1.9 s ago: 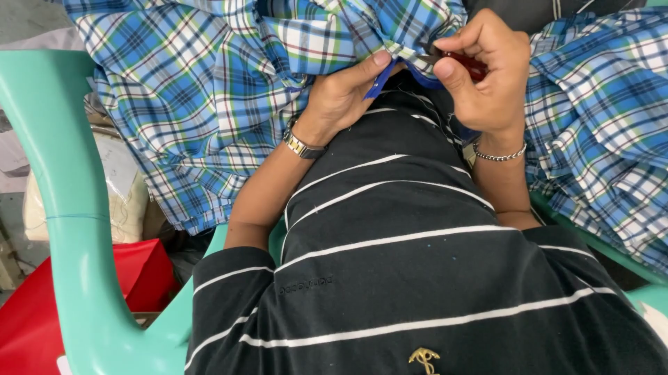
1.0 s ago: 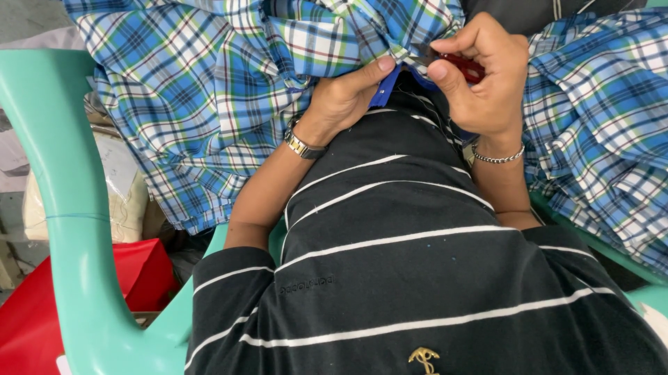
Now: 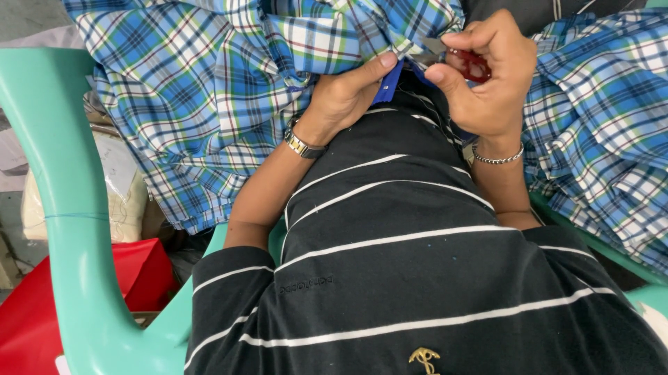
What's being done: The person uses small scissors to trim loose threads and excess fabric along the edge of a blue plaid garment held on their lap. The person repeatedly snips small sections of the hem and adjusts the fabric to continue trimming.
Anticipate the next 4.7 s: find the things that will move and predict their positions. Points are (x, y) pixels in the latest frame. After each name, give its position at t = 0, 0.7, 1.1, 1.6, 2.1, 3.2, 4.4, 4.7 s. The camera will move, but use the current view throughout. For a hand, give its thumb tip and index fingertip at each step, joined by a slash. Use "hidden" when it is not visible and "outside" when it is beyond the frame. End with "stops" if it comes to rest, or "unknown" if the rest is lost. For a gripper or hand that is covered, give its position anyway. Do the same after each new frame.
red-handled thread snips: (455, 60) (449, 57) (466, 43) (454, 40) (479, 29) hidden (452, 54) (444, 79)
blue plaid garment: (235, 83) (235, 83) (235, 83) (235, 73) (219, 45) (232, 44) (231, 63) (233, 66)
left hand: (394, 58)/(397, 44) (394, 60)/(407, 40) (398, 58)/(401, 40) (377, 169)/(397, 110) outside (373, 76)/(355, 66) (409, 9)/(401, 29) (366, 0)/(356, 32)
right hand: (428, 72)/(454, 49) (426, 68)/(450, 48) (450, 54)/(461, 23) (428, 35)/(449, 47) (426, 29)/(460, 29) outside/(600, 15) (438, 45)/(437, 50) (452, 76)/(431, 66)

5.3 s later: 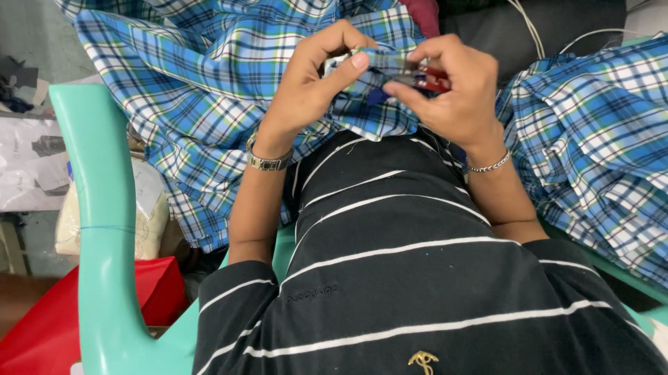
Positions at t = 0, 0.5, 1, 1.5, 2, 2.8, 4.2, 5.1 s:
red-handled thread snips: (423, 79) (426, 80) (418, 83) (420, 84) (415, 88) (416, 93) (413, 99) (407, 99)
blue plaid garment: (240, 89) (238, 96) (237, 99) (239, 99) (238, 100) stops
left hand: (365, 56)/(362, 69) (343, 71)/(343, 87) (352, 79)/(348, 91) (356, 80)/(350, 93) (358, 86)/(351, 97) (368, 97)/(364, 98) (377, 109)/(383, 106) (375, 113)/(388, 104)
right hand: (383, 86)/(416, 58) (411, 95)/(424, 67) (401, 98)/(418, 73) (405, 96)/(420, 78) (404, 103)/(419, 78) (403, 104)/(416, 84) (398, 117)/(413, 89) (392, 114)/(411, 92)

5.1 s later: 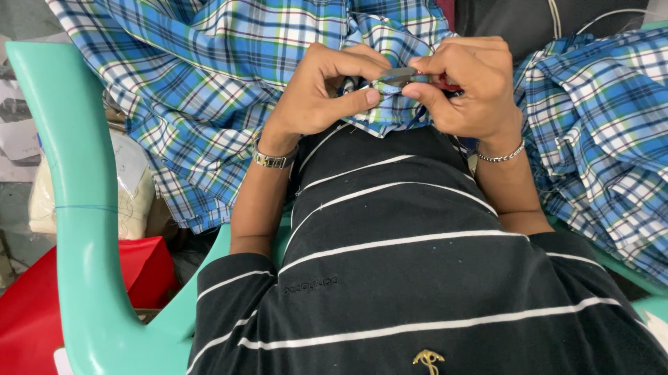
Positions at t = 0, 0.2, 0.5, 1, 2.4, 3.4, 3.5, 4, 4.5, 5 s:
red-handled thread snips: (420, 79) (419, 79) (419, 81) (422, 80) (425, 80) (465, 79) (465, 79) (458, 74) (442, 76) (439, 78)
left hand: (386, 94)/(400, 84) (384, 94)/(399, 86) (385, 94)/(398, 90) (384, 106)/(403, 90) (389, 81)/(401, 82) (386, 80)/(384, 102) (389, 75)/(388, 95) (388, 68)/(402, 76) (395, 81)/(411, 83) (395, 82)/(410, 85)
right hand: (403, 95)/(423, 71) (403, 95)/(420, 70) (401, 97)/(419, 73) (397, 113)/(408, 65) (399, 95)/(418, 72) (426, 78)/(454, 74) (424, 78)/(451, 71) (439, 96)/(460, 60) (417, 100)/(438, 64) (415, 98)/(437, 70)

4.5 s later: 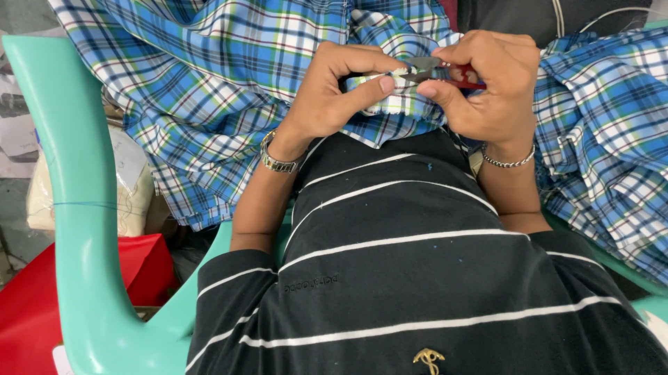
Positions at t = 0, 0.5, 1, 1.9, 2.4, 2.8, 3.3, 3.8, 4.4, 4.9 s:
red-handled thread snips: (445, 73) (441, 75) (440, 78) (436, 79) (434, 82) (430, 85) (432, 83) (430, 79) (433, 79) (437, 80)
left hand: (397, 78)/(413, 80) (397, 78)/(412, 82) (402, 82)/(412, 91) (402, 88)/(402, 102) (393, 81)/(406, 93) (391, 81)/(404, 96) (392, 78)/(382, 108) (391, 79)/(402, 92) stops
right hand: (420, 96)/(441, 60) (417, 95)/(440, 66) (413, 98)/(438, 69) (408, 101)/(432, 69) (410, 103)/(432, 72) (403, 107)/(427, 74) (404, 105)/(430, 74) (407, 96)/(431, 75) (405, 98)/(431, 73) (410, 101)/(432, 71)

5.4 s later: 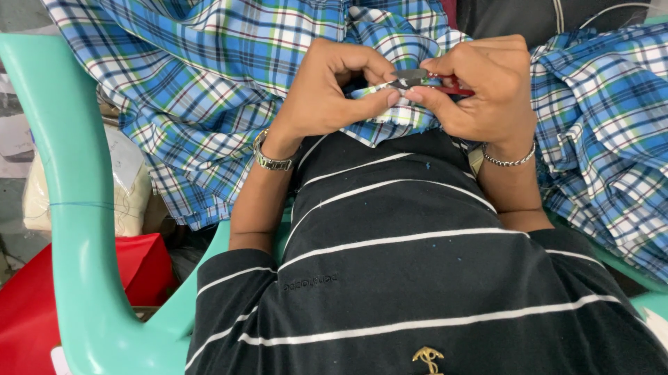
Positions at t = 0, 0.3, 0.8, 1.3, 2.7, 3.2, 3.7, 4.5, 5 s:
red-handled thread snips: (432, 81) (430, 86) (430, 85) (429, 86) (430, 84) (447, 69) (535, 31) (467, 81) (507, 59)
left hand: (403, 92)/(400, 91) (392, 87)/(400, 95) (390, 84)/(399, 94) (389, 84)/(400, 95) (395, 85)/(407, 87) (397, 74)/(402, 67) (405, 83)/(403, 59) (387, 77)/(388, 65) (398, 74)/(395, 73)
right hand: (403, 100)/(433, 75) (403, 108)/(428, 77) (404, 103)/(429, 78) (403, 104)/(431, 80) (406, 103)/(434, 83) (407, 114)/(427, 56) (504, 2)/(507, 30) (421, 75)/(447, 84) (472, 66)/(478, 68)

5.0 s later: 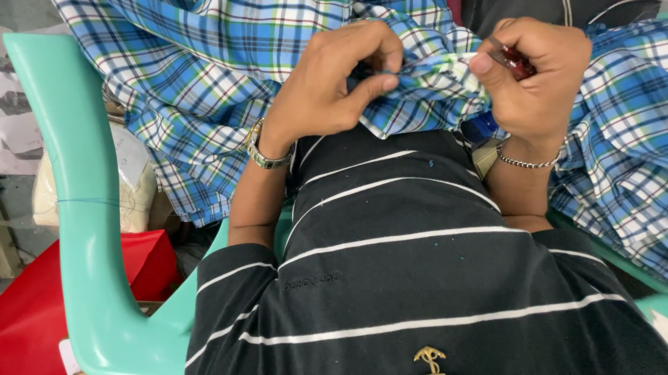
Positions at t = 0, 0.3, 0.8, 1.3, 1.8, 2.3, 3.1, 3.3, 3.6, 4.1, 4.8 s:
red-handled thread snips: (509, 59) (494, 69) (491, 57) (482, 39) (452, 63) (448, 63) (450, 65) (447, 65) (449, 61) (440, 66) (440, 70)
left hand: (398, 75)/(394, 74) (421, 65)/(414, 62) (424, 60)/(417, 59) (408, 55)/(414, 53) (400, 49)/(418, 53) (397, 65)/(420, 63) (399, 62)/(416, 63) (401, 68)/(416, 70) (402, 68)/(417, 64) (400, 71)/(405, 66) (402, 71)/(404, 73)
right hand: (473, 66)/(479, 68) (445, 83)/(464, 66) (442, 67)/(464, 57) (448, 79)/(476, 37) (425, 83)/(452, 52) (425, 83)/(443, 52) (426, 86)/(449, 55) (424, 85)/(446, 58) (425, 74)/(448, 57) (415, 86)/(437, 59) (416, 88)/(437, 62)

